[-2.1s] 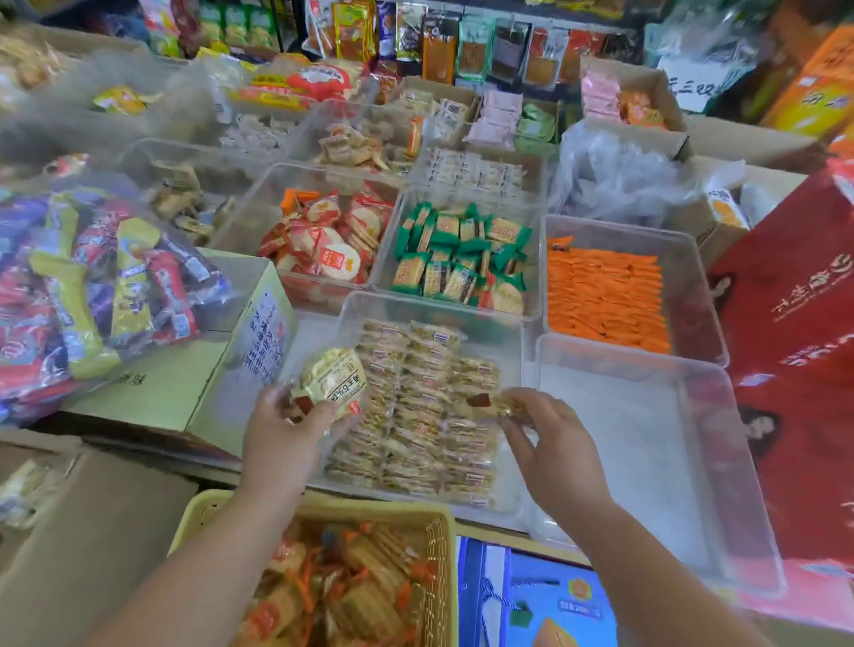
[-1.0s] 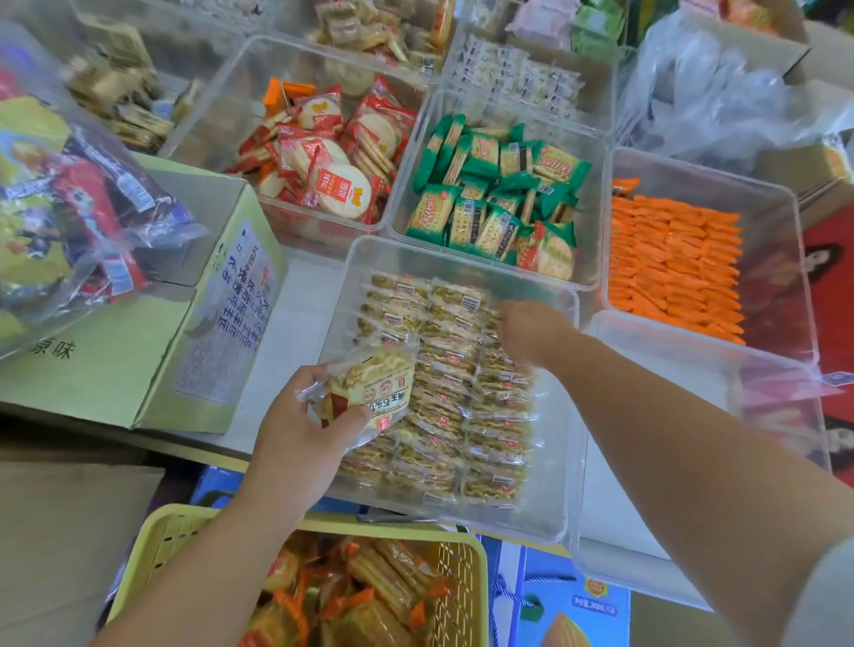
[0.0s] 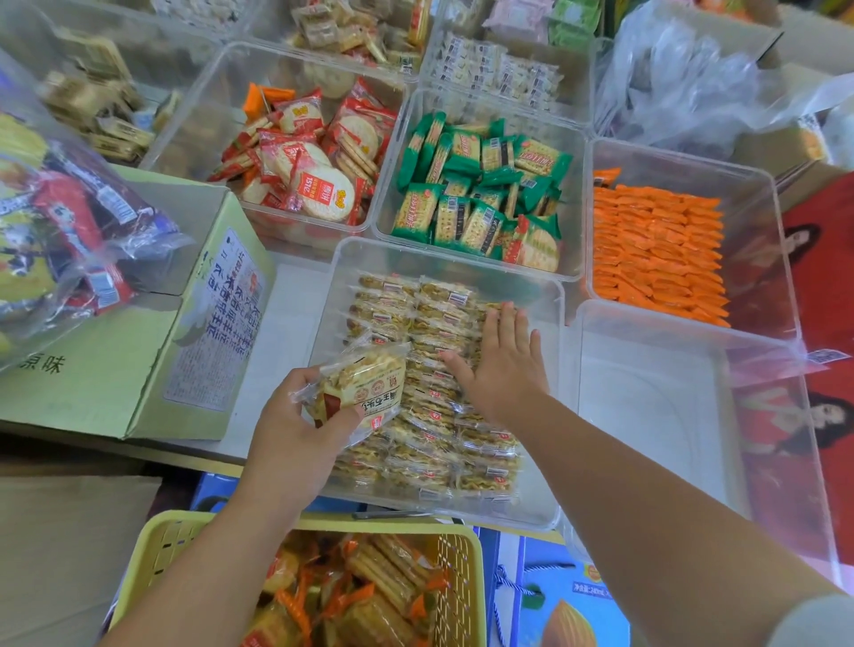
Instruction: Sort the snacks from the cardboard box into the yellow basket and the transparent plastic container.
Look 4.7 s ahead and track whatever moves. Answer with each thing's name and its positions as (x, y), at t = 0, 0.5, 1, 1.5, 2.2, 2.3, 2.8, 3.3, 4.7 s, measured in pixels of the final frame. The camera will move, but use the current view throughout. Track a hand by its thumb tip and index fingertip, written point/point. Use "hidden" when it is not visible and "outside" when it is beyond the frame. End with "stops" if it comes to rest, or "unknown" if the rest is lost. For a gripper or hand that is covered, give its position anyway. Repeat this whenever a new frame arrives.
clear-wrapped cracker packet with cream label: (362, 384) (329, 383) (370, 500) (311, 601) (312, 474) (304, 478) hidden hidden hidden
clear-wrapped cracker packet with cream label: hidden hidden hidden (230, 602) (54, 636) (64, 629) (162, 582) (330, 444) hidden
clear-wrapped cracker packet with cream label: hidden hidden hidden hidden outside outside outside outside (22, 565)
left hand: (358, 407)/(341, 380) (330, 402)/(317, 383) (372, 524)/(345, 483) (190, 564)/(225, 531) (5, 592)/(55, 568) (10, 589)/(62, 567) (171, 506)/(205, 508) (285, 454)/(279, 417) (2, 560)/outside
right hand: (450, 347)/(497, 308) (440, 372)/(466, 312) (395, 615)/(374, 509) outside/(324, 570) (307, 493)/(321, 445) (290, 505)/(315, 441) outside/(106, 592) (349, 453)/(353, 416) outside

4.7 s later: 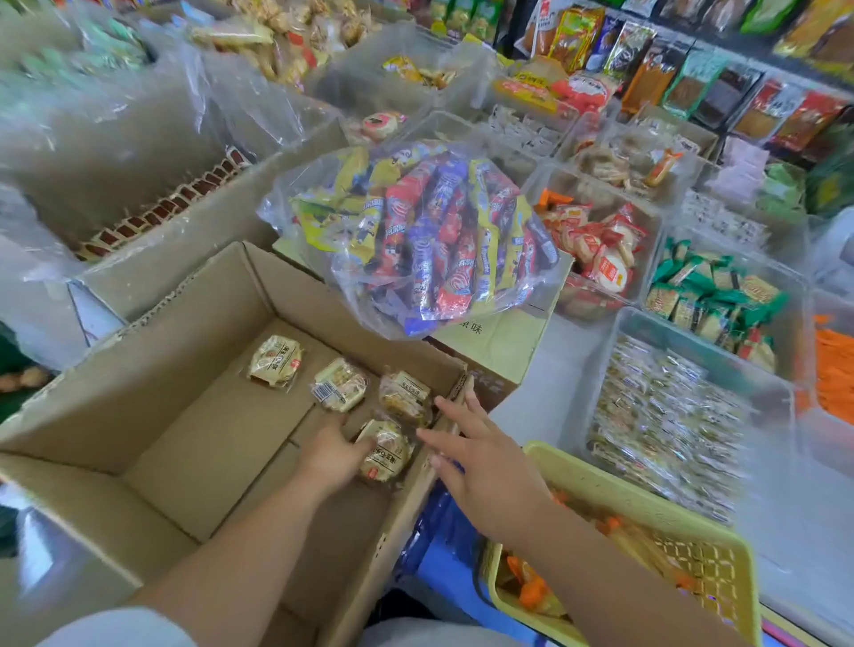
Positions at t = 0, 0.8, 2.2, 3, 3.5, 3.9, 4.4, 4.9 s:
clear-wrapped cracker packet with cream label: (383, 448) (365, 431) (608, 489) (630, 426) (628, 417) hidden hidden hidden
clear-wrapped cracker packet with cream label: hidden hidden (578, 519) (536, 473) (545, 463) (625, 472) (631, 464) (637, 455)
left hand: (376, 440)/(345, 418) (374, 418)/(359, 422) (571, 430)/(566, 433) (526, 434)/(528, 435) (529, 427)/(541, 422) (577, 475)/(630, 445) (586, 487)/(584, 398) (602, 457)/(602, 440)
right hand: (433, 451)/(417, 426) (428, 450)/(413, 433) (621, 536)/(610, 458) (624, 432)/(624, 408) (628, 439)/(619, 398) (683, 466)/(649, 420) (660, 491)/(666, 457) (666, 479)/(689, 438)

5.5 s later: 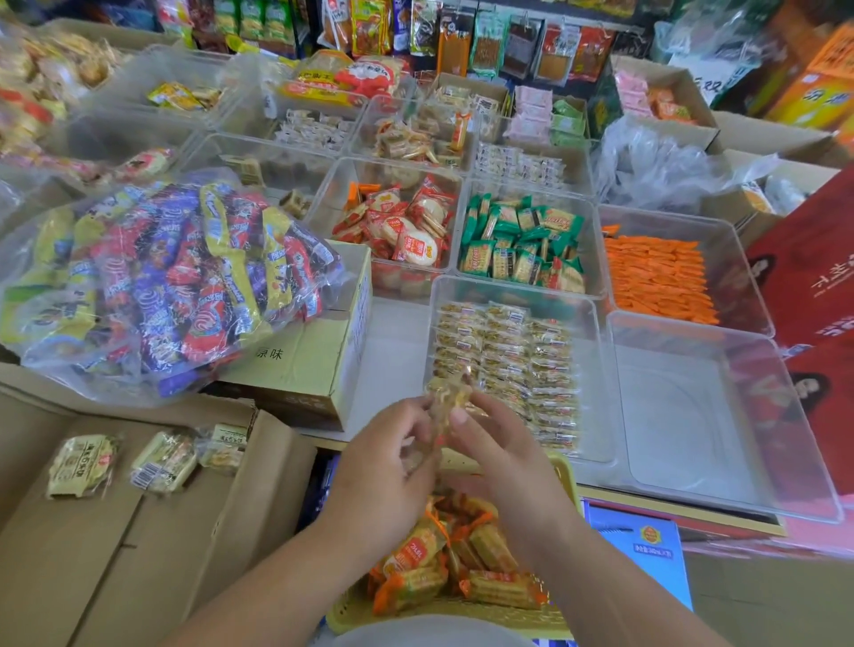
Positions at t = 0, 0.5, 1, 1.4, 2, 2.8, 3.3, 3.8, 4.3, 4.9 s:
clear-wrapped cracker packet with cream label: (447, 404) (519, 341) (453, 369) (444, 380) hidden hidden hidden hidden hidden hidden
clear-wrapped cracker packet with cream label: (83, 466) (83, 466) (83, 466) (83, 466) (83, 466) (86, 457) (99, 461) (190, 455) (172, 474) (214, 499)
clear-wrapped cracker packet with cream label: (164, 462) (164, 462) (164, 462) (164, 462) (164, 462) (164, 462) (164, 462) (192, 481) (169, 503) hidden
left hand: (440, 448)/(439, 435) (444, 419)/(404, 375) (435, 418)/(412, 395) (445, 421)/(416, 397) (180, 485)/(175, 474) (139, 453)/(69, 439) (135, 464)/(64, 475) (214, 467)/(164, 443) (180, 491)/(136, 464) (183, 509)/(215, 479)
right hand: (453, 413)/(456, 389) (509, 348)/(519, 352) (439, 375)/(449, 359) (427, 394)/(446, 365) (262, 445)/(274, 406) (190, 514)/(209, 489) (191, 511)/(207, 487) (193, 511)/(210, 488) (190, 510)/(206, 486) (197, 513)/(207, 490)

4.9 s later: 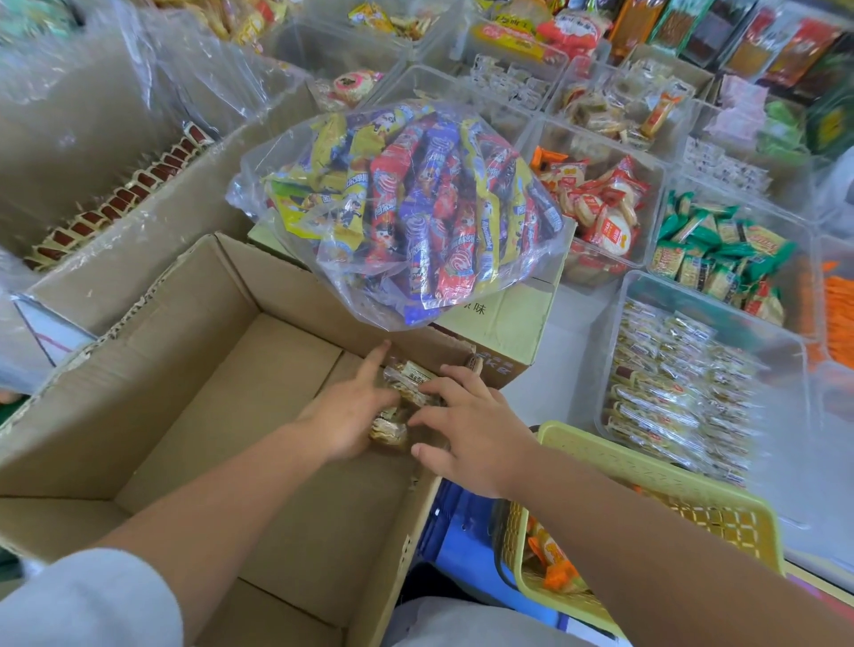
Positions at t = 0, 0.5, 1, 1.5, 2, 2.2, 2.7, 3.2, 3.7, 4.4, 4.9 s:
clear-wrapped cracker packet with cream label: (387, 427) (402, 425) (392, 427) (331, 403) (548, 460) (670, 493) (777, 520) (849, 497) (773, 356) (646, 360) (646, 367)
clear-wrapped cracker packet with cream label: hidden hidden hidden hidden hidden hidden hidden (719, 540) (630, 459) (609, 454) (619, 458)
clear-wrapped cracker packet with cream label: (410, 384) (413, 395) (398, 395) hidden hidden hidden hidden (721, 433) (633, 383) (610, 383) (620, 386)
left hand: (363, 427)/(392, 410) (383, 434)/(404, 368) (388, 439)/(394, 374) (352, 459)/(321, 376) (592, 513)/(555, 406) (715, 537)/(676, 433) (757, 460)/(757, 467) (701, 460)/(712, 464) (593, 399)/(617, 403) (569, 403)/(596, 404) (582, 403)/(605, 406)
right hand: (414, 442)/(407, 421) (412, 441)/(407, 418) (412, 441)/(405, 413) (401, 461)/(405, 346) (605, 529)/(571, 457) (720, 555)/(689, 484) outside/(802, 503) outside/(843, 483) (780, 358)/(780, 381) (638, 371)/(642, 342) (653, 380)/(648, 358)

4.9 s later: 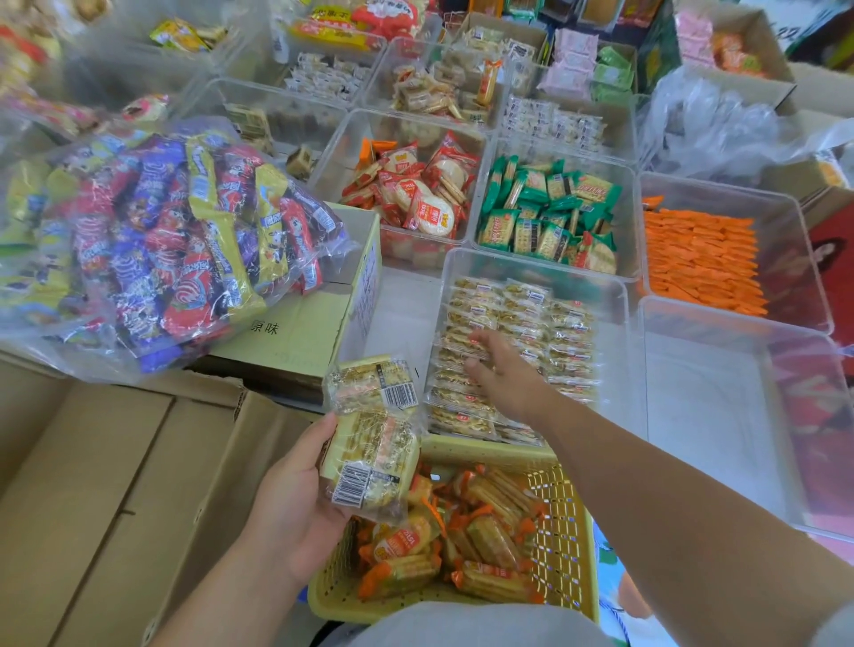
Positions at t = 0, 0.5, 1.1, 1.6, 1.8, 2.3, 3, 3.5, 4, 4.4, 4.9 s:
clear-wrapped cracker packet with cream label: (370, 464) (378, 461) (424, 506) (484, 475) (478, 454) (480, 466) (466, 417) (464, 421) (422, 473) (422, 488) (433, 459)
clear-wrapped cracker packet with cream label: (374, 386) (385, 380) (421, 397) (359, 422) (380, 436) (400, 418) (389, 380) (390, 370) (372, 370) (384, 362) (383, 360)
left hand: (336, 413)/(372, 408) (345, 411)/(380, 406) (417, 443)/(410, 396) (352, 426)/(350, 416) (374, 450)/(373, 423) (402, 440)/(396, 418) (388, 396)/(378, 381) (391, 396)/(372, 367) (372, 390)/(353, 365) (385, 389)/(358, 359) (383, 382)/(356, 357)
right hand: (467, 358)/(468, 336) (464, 355)/(477, 315) (440, 508)/(459, 456) (523, 495)/(542, 493) (515, 482)/(530, 492) (454, 493)/(463, 423) (475, 445)/(485, 415) (483, 418)/(471, 407) (461, 432)/(435, 411) (470, 462)/(464, 475) (457, 441)/(446, 432)

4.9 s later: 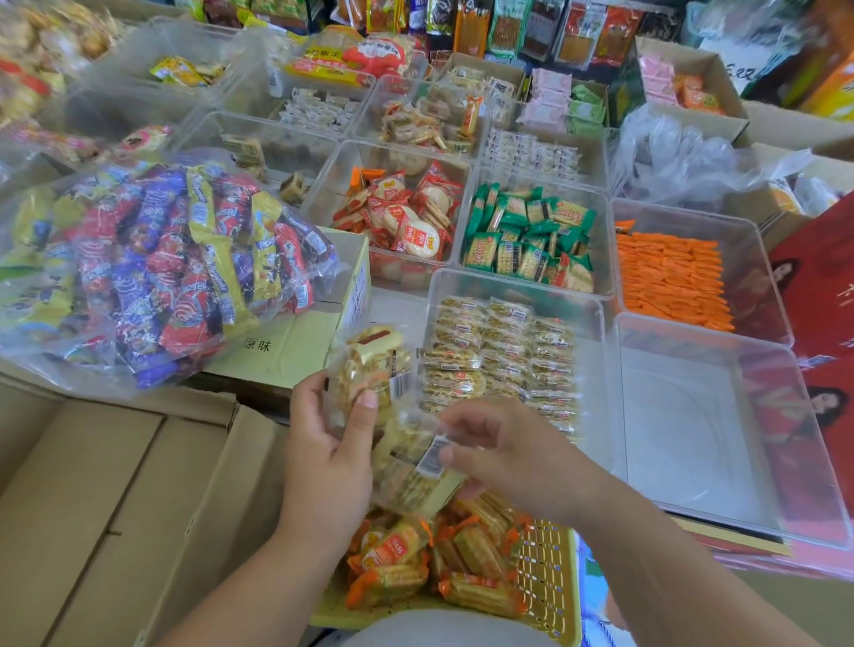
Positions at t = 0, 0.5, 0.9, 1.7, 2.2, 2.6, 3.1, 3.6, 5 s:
clear-wrapped cracker packet with cream label: (418, 464) (462, 323) (446, 339) hidden hidden hidden hidden hidden hidden
clear-wrapped cracker packet with cream label: (371, 371) (339, 391) (345, 402) (421, 442) (437, 446) (433, 458) (432, 448) (433, 444) hidden
clear-wrapped cracker packet with cream label: hidden hidden hidden hidden (381, 416) (386, 401) (393, 394) (386, 390) (381, 407)
left hand: (370, 391)/(346, 369) (328, 404)/(327, 392) (326, 418)/(342, 396) (421, 506)/(395, 424) (368, 434)/(385, 417) (384, 434)/(378, 410) (384, 442)/(389, 406) (376, 435)/(371, 395) (366, 447)/(375, 400)
right hand: (441, 447)/(430, 438) (465, 332)/(454, 316) (447, 360)/(450, 327) (451, 479)/(477, 455) (467, 469)/(475, 474) (468, 467)/(471, 471) (465, 448)/(466, 448) (473, 441)/(480, 439) (439, 377)/(426, 365)

